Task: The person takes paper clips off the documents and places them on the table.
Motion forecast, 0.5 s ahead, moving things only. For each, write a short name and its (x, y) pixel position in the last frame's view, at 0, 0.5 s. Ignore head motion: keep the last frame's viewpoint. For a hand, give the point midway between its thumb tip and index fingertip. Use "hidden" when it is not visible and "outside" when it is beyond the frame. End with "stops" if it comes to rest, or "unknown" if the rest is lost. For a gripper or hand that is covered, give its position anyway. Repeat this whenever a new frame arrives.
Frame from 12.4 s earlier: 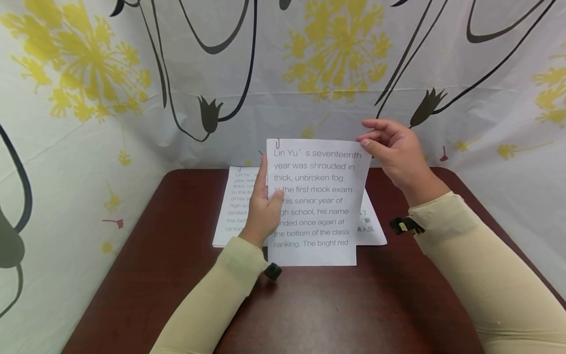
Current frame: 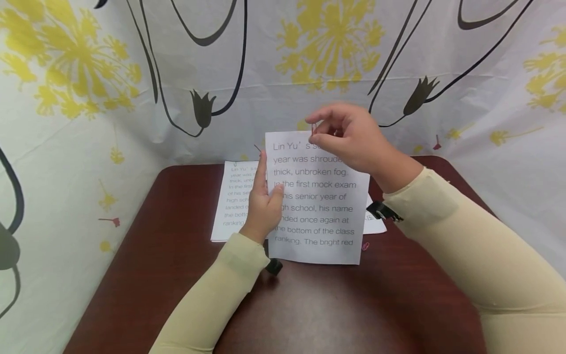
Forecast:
red paper clip: (314, 128) (339, 145)
right hand: (314, 130) (340, 147)

